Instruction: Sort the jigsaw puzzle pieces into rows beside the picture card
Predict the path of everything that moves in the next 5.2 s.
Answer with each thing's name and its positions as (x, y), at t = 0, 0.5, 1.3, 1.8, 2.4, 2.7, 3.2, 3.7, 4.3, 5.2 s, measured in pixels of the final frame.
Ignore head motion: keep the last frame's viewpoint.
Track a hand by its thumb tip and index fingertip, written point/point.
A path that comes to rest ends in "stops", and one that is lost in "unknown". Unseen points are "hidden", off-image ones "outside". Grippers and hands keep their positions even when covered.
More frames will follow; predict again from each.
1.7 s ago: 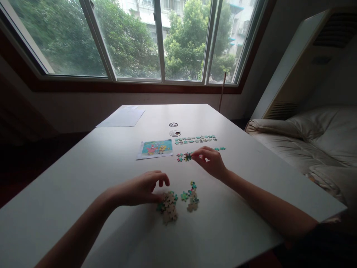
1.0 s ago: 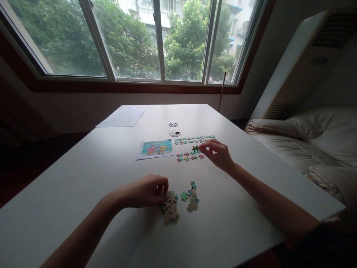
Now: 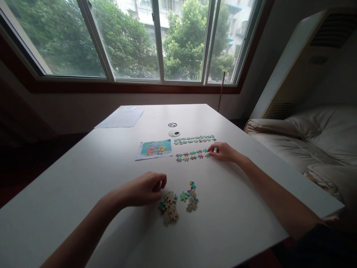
green jigsaw piece: hidden hidden (177, 175) (179, 171) (188, 157) (188, 156) (187, 154) (178, 147) stops
multicolored jigsaw piece: hidden hidden hidden hidden hidden hidden hidden hidden (175, 180) (181, 174)
left hand: (155, 194)/(160, 193) (156, 194)/(160, 194) (178, 177)/(175, 174) (176, 174)/(175, 167) (161, 229)/(176, 193) (170, 216)/(180, 199) (177, 206)/(183, 198) (177, 199)/(180, 199) (177, 178)/(176, 182) (178, 175)/(180, 173)
right hand: (210, 154)/(209, 153) (206, 155)/(204, 155) (183, 175)/(180, 174) (186, 170)/(184, 170) (194, 158)/(193, 158) (195, 158)/(193, 157) (193, 154)/(191, 155) (181, 147)/(181, 147) (181, 150)/(180, 151) (186, 173)/(183, 173)

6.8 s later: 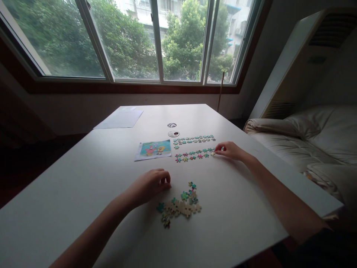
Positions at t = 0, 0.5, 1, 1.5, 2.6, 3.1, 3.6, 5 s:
green jigsaw piece: hidden hidden (170, 183) (170, 185) (186, 168) (194, 156) (192, 157) (181, 147)
teal jigsaw piece: (161, 207) (161, 207) (161, 207) (161, 207) (161, 207) (161, 204) (164, 196) (161, 187)
left hand: (170, 186)/(169, 186) (171, 185)/(175, 186) (171, 186)/(170, 185) (168, 191)/(169, 186) (169, 188)/(166, 185) (155, 202)/(153, 196) (161, 194)/(162, 195) (159, 190)/(158, 188)
right hand: (216, 153)/(216, 153) (215, 154)/(213, 154) (204, 158)/(203, 159) (188, 180)/(187, 180) (191, 173)/(189, 166) (198, 161)/(197, 154) (196, 162)/(195, 156) (183, 149)/(183, 148)

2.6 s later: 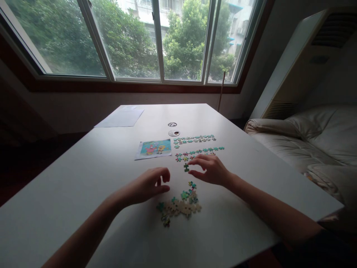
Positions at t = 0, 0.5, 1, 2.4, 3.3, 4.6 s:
green jigsaw piece: (186, 167) (194, 155) (192, 157) (181, 146) stops
teal jigsaw piece: (161, 207) (161, 203) (163, 196) (161, 186) (162, 188) (186, 158)
left hand: (170, 187)/(166, 184) (155, 202)/(153, 195) (161, 194)/(162, 195) (159, 189)/(158, 188) (160, 188)/(162, 187) (180, 192)/(179, 189)
right hand: (191, 173)/(189, 166) (198, 161)/(197, 154) (197, 161)/(195, 155) (183, 148)/(183, 148) (183, 179)/(179, 179) (191, 163)/(190, 157)

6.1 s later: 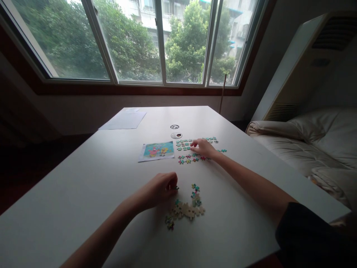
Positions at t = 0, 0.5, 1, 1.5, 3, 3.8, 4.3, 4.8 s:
light green jigsaw piece: (176, 188) (181, 173) (186, 178) (186, 176) (196, 145) (193, 147) stops
teal patterned jigsaw piece: (194, 187) (194, 187) (194, 187) (194, 187) (179, 186) (179, 186) (179, 186) (175, 187)
left hand: (174, 191)/(172, 189) (180, 173)/(180, 174) (186, 177)/(185, 178) (185, 175)/(185, 176) (177, 185)/(179, 186) unknown
right hand: (191, 149)/(191, 147) (193, 172)/(191, 172) (190, 179)/(189, 177) (192, 176)/(190, 175) (199, 146)/(198, 146) (195, 146)/(195, 146) (189, 147)/(190, 147) (193, 156)/(192, 157)

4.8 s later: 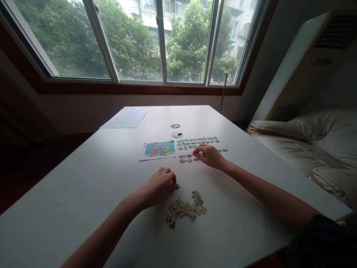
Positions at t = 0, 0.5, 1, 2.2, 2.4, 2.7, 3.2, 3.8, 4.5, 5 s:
teal patterned jigsaw piece: (177, 186) (187, 182) (190, 179) (209, 158) (223, 153) (226, 155) stops
teal and pink jigsaw piece: hidden hidden hidden hidden hidden (177, 199) (177, 198) (185, 174) (193, 178) (194, 177)
left hand: (172, 186)/(175, 187) (182, 183)/(182, 182) (186, 179)/(183, 175) (175, 213)/(181, 205) (176, 209)/(180, 204) (175, 204)/(180, 203) (175, 202)/(179, 203) (183, 174)/(181, 173) (191, 178)/(189, 175) (190, 179)/(187, 174)
right hand: (195, 155)/(194, 156) (194, 183)/(191, 182) (196, 177)/(193, 177) (214, 159)/(213, 158) (226, 154)/(225, 154) (228, 155)/(228, 155) (230, 154)/(229, 154) (207, 166)/(205, 166) (197, 180)/(195, 179) (198, 178)/(196, 178)

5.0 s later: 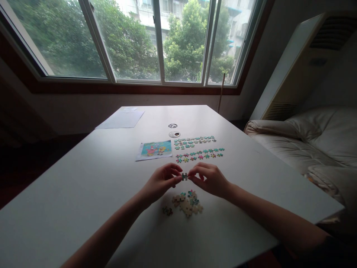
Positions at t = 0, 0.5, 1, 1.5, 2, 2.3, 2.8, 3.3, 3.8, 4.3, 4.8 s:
teal and pink jigsaw piece: (185, 176) (196, 160) (196, 159) (212, 149) (226, 155) stops
dark multicolored jigsaw piece: (169, 211) (169, 211) (169, 212) (167, 208) (163, 206) (163, 206) (162, 205) (179, 178) (183, 181) (185, 177) (195, 159)
left hand: (183, 178)/(181, 174) (160, 218)/(166, 207) (161, 213)/(167, 210) (159, 208)/(162, 207) (157, 204)/(161, 204) (156, 208)/(159, 205) (157, 205)/(157, 204) (177, 183)/(176, 182) (184, 186)/(183, 185) (180, 186)/(181, 183) (179, 204)/(180, 198)
right hand: (191, 178)/(190, 177) (204, 161)/(201, 161) (204, 161)/(202, 160) (218, 150)/(217, 149) (229, 154)/(229, 155) (229, 154)/(228, 154) (228, 150)/(228, 151) (197, 169)/(195, 168) (188, 181)/(186, 180) (193, 175)/(190, 176) (203, 162)/(200, 161)

